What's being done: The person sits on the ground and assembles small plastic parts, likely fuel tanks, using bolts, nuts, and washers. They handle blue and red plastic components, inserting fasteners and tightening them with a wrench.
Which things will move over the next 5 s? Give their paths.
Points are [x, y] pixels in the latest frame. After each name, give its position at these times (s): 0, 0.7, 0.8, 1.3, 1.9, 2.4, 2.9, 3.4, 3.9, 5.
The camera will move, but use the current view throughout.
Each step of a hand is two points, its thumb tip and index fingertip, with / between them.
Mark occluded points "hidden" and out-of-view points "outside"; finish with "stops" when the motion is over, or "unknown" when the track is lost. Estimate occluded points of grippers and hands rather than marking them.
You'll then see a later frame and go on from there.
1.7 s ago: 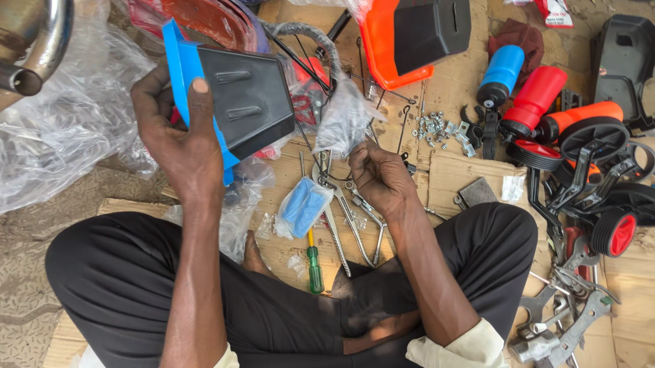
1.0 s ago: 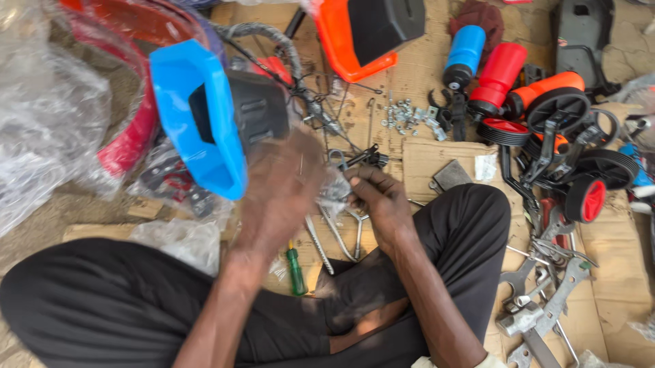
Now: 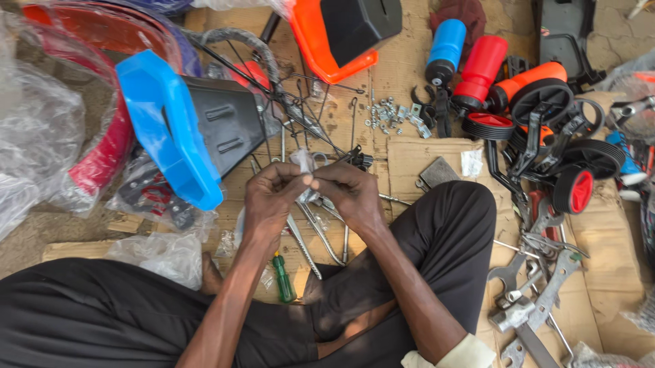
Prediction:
blue and black plastic basket: [189, 127] [189, 127] [189, 127] [189, 127] [189, 127] [189, 127] [189, 127] [189, 127] [189, 127] [58, 114]
clear plastic bag of clamp hardware: [305, 169] [331, 179] [327, 176] [309, 174] [308, 167] [346, 166] [340, 160] [337, 187] [275, 290] [238, 272]
black ring clamp bracket: hidden hidden hidden [319, 173] [318, 165] hidden hidden hidden [338, 174] [323, 170]
left hand: [309, 179]/[304, 174] [327, 187]/[313, 179] [319, 186]/[309, 169] [309, 168]/[292, 157] [311, 170]/[292, 145] [336, 184]/[336, 150] [330, 174]/[330, 163] [307, 166]/[304, 162] [250, 233]/[251, 235] [14, 191]/[15, 154]
right hand: [313, 186]/[312, 176] [351, 139]/[351, 138] [349, 137]/[348, 137] [349, 154]/[347, 151] [349, 146]/[341, 145] [344, 155]/[321, 150] [339, 157]/[323, 152] [354, 158]/[327, 143] [353, 145]/[336, 138] [374, 141]/[375, 135]

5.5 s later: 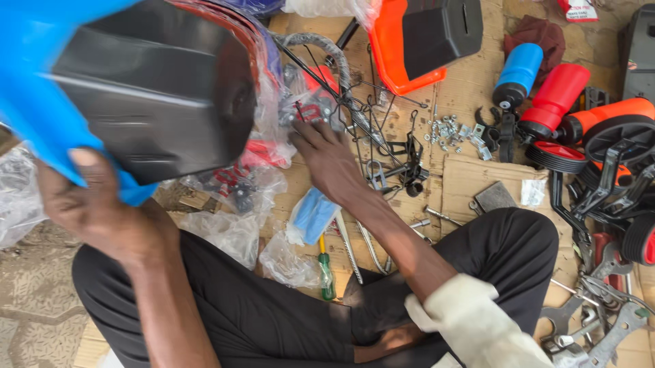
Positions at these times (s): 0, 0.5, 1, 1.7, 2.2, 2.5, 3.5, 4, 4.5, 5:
blue and black plastic basket: [128, 92] [123, 97] [72, 119] [67, 122] [200, 110] [262, 129] [256, 119] [272, 120] [267, 143] [267, 143]
plastic bag with red reflector: [310, 110] [317, 69] [276, 72] stops
small clear bag of metal brackets: hidden hidden [226, 137] [267, 99] [427, 143] [427, 132] [370, 146] stops
short silver bolt: hidden hidden hidden hidden hidden hidden hidden [436, 151] [364, 195] [350, 198]
left hand: [87, 155]/[104, 169] [71, 147]/[95, 160] [22, 207]/[47, 154] [39, 198]/[47, 147] [187, 152]/[180, 151] [264, 150]/[252, 142] [273, 159]/[267, 147] [297, 154]/[269, 126] [358, 201]/[361, 191] [340, 187]/[342, 200]
right hand: [317, 157]/[297, 136] [339, 58]/[337, 45] [268, 136]/[250, 118] [307, 124]/[309, 108] [447, 152]/[449, 155] [432, 149]/[436, 150] [423, 158]/[422, 151] [436, 148]/[434, 146] [373, 195]/[366, 191] [355, 205]/[356, 189]

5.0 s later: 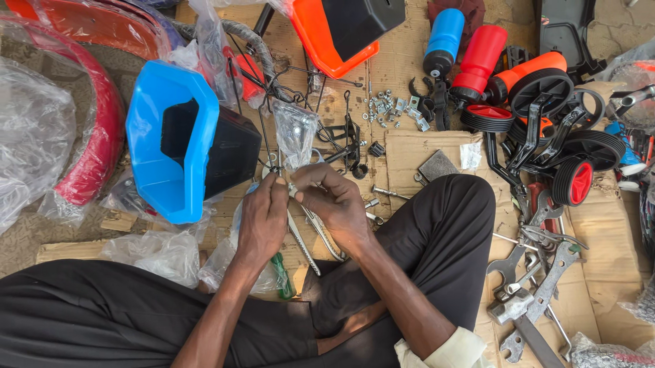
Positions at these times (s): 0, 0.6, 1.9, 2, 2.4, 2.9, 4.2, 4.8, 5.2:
blue and black plastic basket: [191, 143] [191, 143] [186, 124] [253, 126] [292, 145] [293, 152] [300, 155] [306, 154] [256, 134]
short silver bolt: [292, 189] [292, 183] hidden hidden [293, 186] [268, 176] hidden hidden [232, 166]
left hand: [280, 179]/[286, 193] [280, 180]/[289, 192] [216, 192]/[219, 192] [235, 195]/[229, 186] [258, 190]/[250, 180] [259, 192]/[249, 177] [277, 192]/[270, 182] [279, 191]/[272, 184] [231, 168]/[211, 156]
right hand: [297, 196]/[297, 179] [298, 190]/[285, 176] [348, 163]/[346, 167] [376, 161]/[373, 163] [293, 197]/[294, 180] [271, 183]/[270, 172] [280, 178]/[285, 172] [276, 179]/[277, 174] [272, 200]/[282, 193]

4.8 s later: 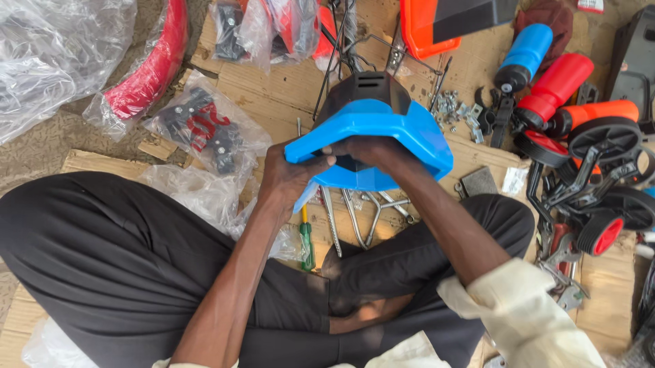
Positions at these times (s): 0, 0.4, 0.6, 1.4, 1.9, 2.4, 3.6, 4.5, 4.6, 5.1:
blue and black plastic basket: [368, 133] [325, 97] [261, 70] [303, 78] [279, 95] [274, 104] [274, 104] [266, 102] [268, 99] [298, 85]
short silver bolt: hidden [290, 124] [270, 113] [279, 110] [269, 137] [272, 141] [272, 141] [259, 140] [260, 137] [251, 113]
short silver bolt: hidden hidden hidden hidden [373, 166] [376, 167] [355, 158] [362, 176] [363, 177] [366, 187]
left hand: [332, 163]/[325, 154] [295, 126]/[275, 108] [280, 118]/[243, 100] [288, 118]/[257, 96] [283, 137]/[192, 128] [369, 177]/[375, 164] [351, 156]/[345, 158] [277, 155]/[290, 162] [282, 152]/[288, 162] [282, 148]/[271, 141]
right hand: [323, 149]/[323, 143] [324, 170]/[334, 166] [398, 179]/[398, 176] [440, 119]/[440, 115] [379, 167]/[375, 163] [381, 168]/[375, 167] [358, 165]/[347, 151] [367, 198]/[362, 188] [367, 200]/[362, 190] [362, 192]/[363, 185]

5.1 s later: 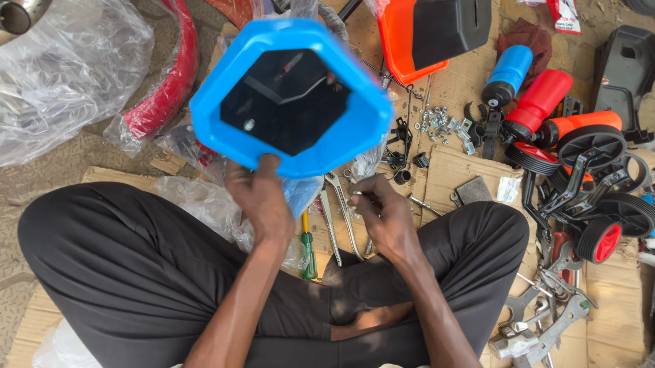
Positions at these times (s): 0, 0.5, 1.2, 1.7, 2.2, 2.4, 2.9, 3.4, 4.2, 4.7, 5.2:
blue and black plastic basket: [290, 99] [335, 113] [327, 115] [330, 116] [329, 118] [329, 116] [335, 116] [330, 113] [324, 86] [388, 50] [346, 43]
short silver bolt: [249, 125] [295, 109] [291, 114] [296, 114] [295, 116] [296, 114] [298, 112] [295, 112] [290, 105] [356, 95] [335, 70]
short silver bolt: [357, 193] [315, 131] [309, 132] [312, 132] [311, 134] [311, 132] [312, 132] [310, 131] [309, 125] [378, 109] [365, 106]
left hand: [277, 156]/[268, 150] [304, 144]/[294, 118] [317, 144]/[307, 128] [325, 141]/[316, 131] [323, 138]/[315, 139] [324, 136]/[315, 134] [324, 135]/[318, 133] [321, 134]/[314, 131] [300, 111]/[301, 128] [363, 152]/[341, 126] [330, 133]/[341, 105]
right hand: [353, 198]/[354, 191] [319, 134]/[315, 123] [315, 131]/[312, 127] [318, 133]/[316, 129] [318, 132]/[317, 129] [316, 136]/[318, 131] [319, 139]/[315, 130] [320, 136]/[313, 127] [333, 151]/[341, 132] [430, 80]/[429, 75] [411, 57]/[408, 54]

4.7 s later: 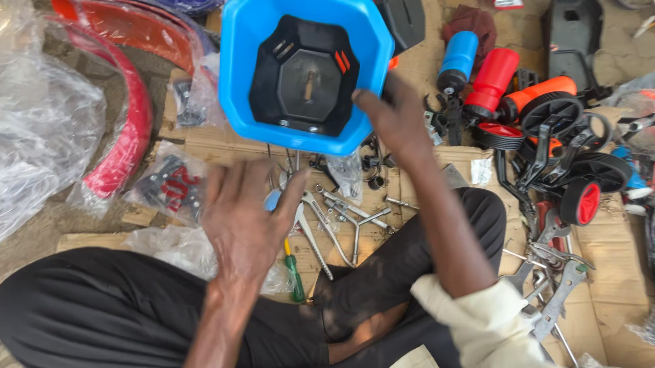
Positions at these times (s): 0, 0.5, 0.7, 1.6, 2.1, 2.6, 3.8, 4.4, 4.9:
blue and black plastic basket: [304, 74] [257, 78] [234, 71] [194, 131] [194, 141] [190, 146] [182, 145] [163, 121] [176, 132]
short silver bolt: [283, 123] [256, 105] [245, 97] [225, 115] [240, 125] [229, 132] [229, 132] [174, 101] [221, 122]
short silver bolt: [313, 129] [297, 131] [235, 126] [229, 146] [242, 157] [230, 163] [229, 163] [195, 136] hidden
black ring clamp bracket: hidden hidden hidden hidden [301, 153] [259, 147] [239, 145] [209, 108] [249, 134]
left hand: [303, 176]/[275, 156] [270, 163]/[274, 134] [216, 123]/[215, 109] [224, 132]/[217, 124] [207, 111]/[220, 122] [214, 110]/[212, 155] [228, 115]/[220, 157] [187, 127]/[173, 114] [226, 139]/[216, 127]
right hand: [353, 92]/[354, 86] [326, 76]/[325, 73] [356, 90]/[346, 87] [368, 118]/[358, 111] [305, 153]/[304, 151] [259, 153]/[261, 143] [249, 143]/[246, 138] [343, 174]/[344, 173] [337, 214]/[320, 205]

